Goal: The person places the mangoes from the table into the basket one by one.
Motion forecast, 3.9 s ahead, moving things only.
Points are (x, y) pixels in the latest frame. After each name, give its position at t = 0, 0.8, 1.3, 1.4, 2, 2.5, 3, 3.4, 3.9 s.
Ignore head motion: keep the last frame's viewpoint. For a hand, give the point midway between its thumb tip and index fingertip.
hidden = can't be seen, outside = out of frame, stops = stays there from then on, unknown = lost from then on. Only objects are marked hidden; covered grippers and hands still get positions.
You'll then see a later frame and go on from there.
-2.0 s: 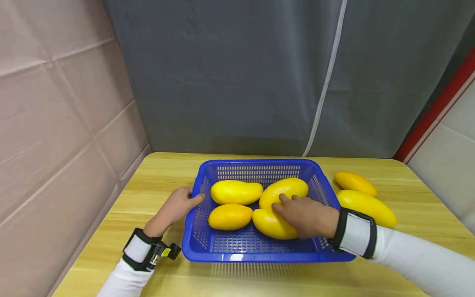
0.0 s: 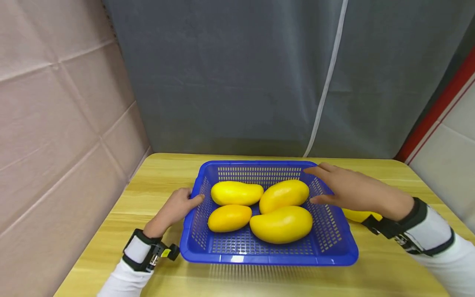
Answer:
long yellow mango: (363, 214) (363, 214) (363, 214) (363, 214) (363, 211) (363, 212) (364, 200) (362, 186) (335, 185)
right hand: (308, 190) (342, 192) (352, 201) (354, 202) (359, 207) (357, 209) (361, 196) (355, 182) (326, 185)

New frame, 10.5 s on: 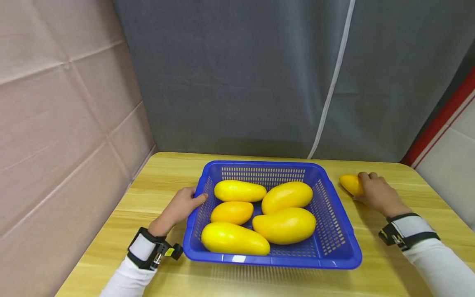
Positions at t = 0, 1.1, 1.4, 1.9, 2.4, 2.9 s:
small orange-yellow mango: (359, 187) (346, 173) (332, 183) (316, 204) (305, 226) (300, 240)
right hand: (359, 188) (349, 174) (336, 184) (318, 205) (304, 227) (298, 240)

